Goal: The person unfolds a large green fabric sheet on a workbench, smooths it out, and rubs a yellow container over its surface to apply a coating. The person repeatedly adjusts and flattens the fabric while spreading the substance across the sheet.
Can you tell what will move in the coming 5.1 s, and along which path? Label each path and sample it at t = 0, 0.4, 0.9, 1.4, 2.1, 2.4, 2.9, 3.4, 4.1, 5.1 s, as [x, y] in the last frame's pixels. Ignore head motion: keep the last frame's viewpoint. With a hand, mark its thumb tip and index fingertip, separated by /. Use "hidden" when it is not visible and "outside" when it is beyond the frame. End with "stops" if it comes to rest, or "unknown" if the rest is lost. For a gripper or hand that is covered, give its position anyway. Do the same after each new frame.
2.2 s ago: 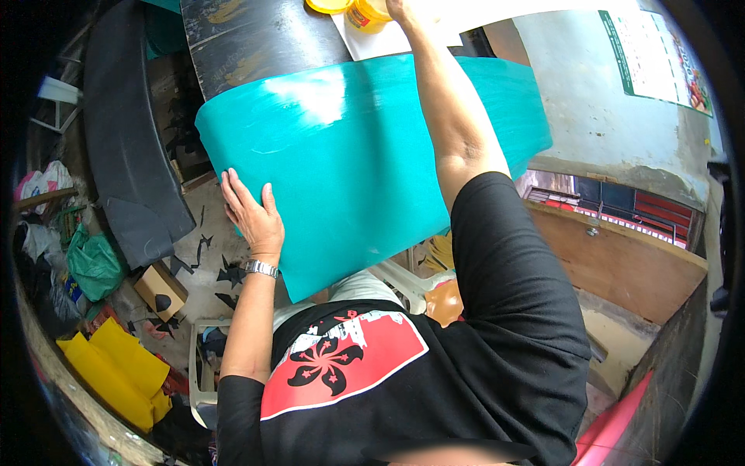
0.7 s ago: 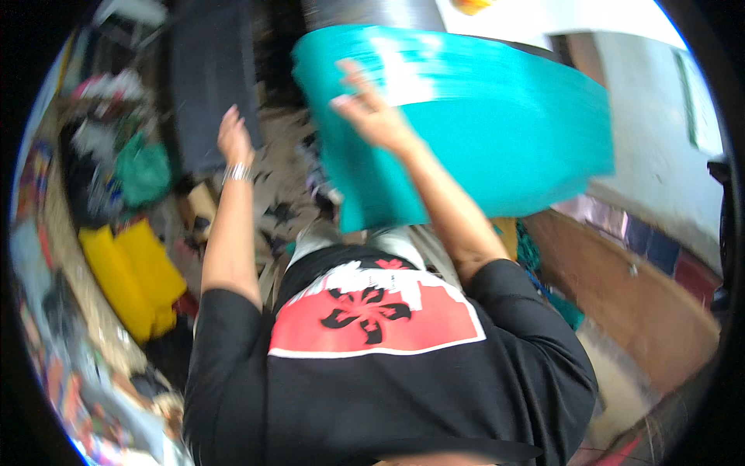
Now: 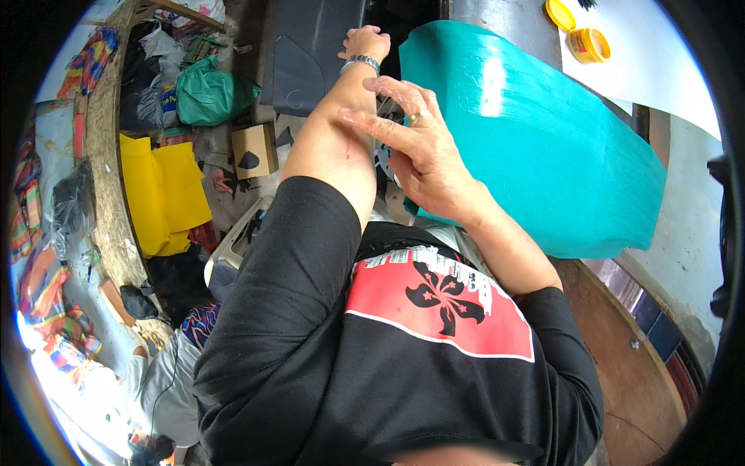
left hand: [387, 35]/[376, 30] [377, 33]/[369, 28] [379, 37]/[369, 32] [377, 42]/[369, 36] [378, 49]/[370, 43] [379, 50]/[373, 43] [378, 52]/[372, 47] [388, 60]/[378, 53] [382, 56]/[374, 52] [381, 59]/[374, 54]
right hand: [398, 149]/[345, 122] [390, 154]/[348, 135] [395, 128]/[349, 128] [408, 125]/[359, 124] [406, 148]/[363, 143] [401, 145]/[360, 146] [408, 143]/[360, 141] [382, 132]/[367, 138] [376, 160]/[365, 126] [364, 180]/[353, 151]

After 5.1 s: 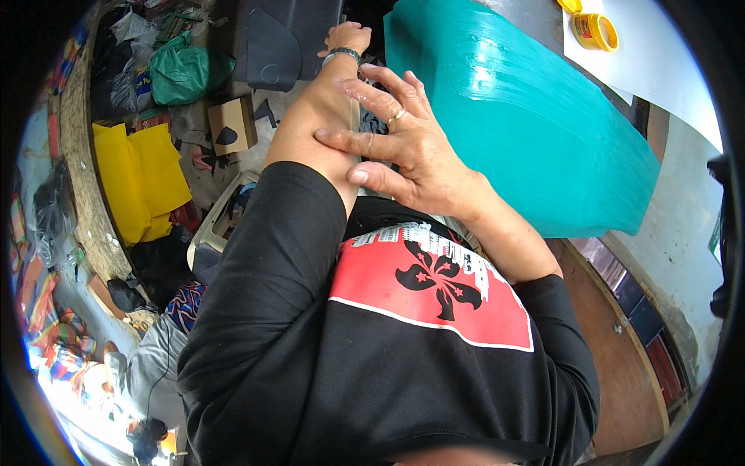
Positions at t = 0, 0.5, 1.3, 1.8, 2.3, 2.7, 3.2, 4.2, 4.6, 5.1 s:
large teal-green fabric sheet: [519, 122] [519, 122] [582, 136] [584, 124] [606, 167] [617, 193] [572, 191] [572, 170] [574, 155] [580, 171]
left hand: [366, 30]/[359, 24] [367, 30]/[357, 26] [445, 78]/[405, 46] [424, 77]/[405, 54] unknown
right hand: [347, 177]/[334, 142] [353, 176]/[327, 145] [600, 32]/[608, 44] [587, 13]/[587, 30] [632, 142]/[587, 128] [581, 159]/[603, 155] [514, 139]/[548, 115] [599, 32]/[598, 35] outside/[577, 12] [602, 81]/[572, 94]

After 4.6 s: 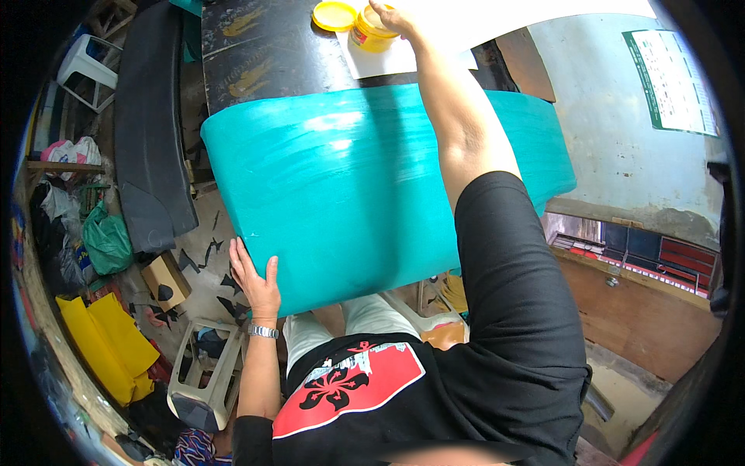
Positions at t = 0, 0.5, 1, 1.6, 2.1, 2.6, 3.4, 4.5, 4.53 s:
large teal-green fabric sheet: [372, 192] [378, 196] [391, 204] [384, 196] [373, 195] [358, 189] [395, 196] [386, 202] [391, 195]
left hand: [273, 256]/[238, 239] [262, 234]/[228, 218] [256, 229]/[225, 212] [232, 269]/[258, 258] [270, 277]/[259, 255] [262, 276]/[256, 268] [246, 271]/[240, 259] [244, 290]/[249, 279] [247, 289]/[251, 279]
right hand: [367, 4]/[378, 19] [403, 73]/[393, 110] [439, 180]/[465, 150] [224, 292]/[226, 243] [375, 81]/[386, 70] [365, 41]/[382, 33] [509, 191]/[460, 194] [238, 312]/[232, 262] [243, 305]/[239, 259]

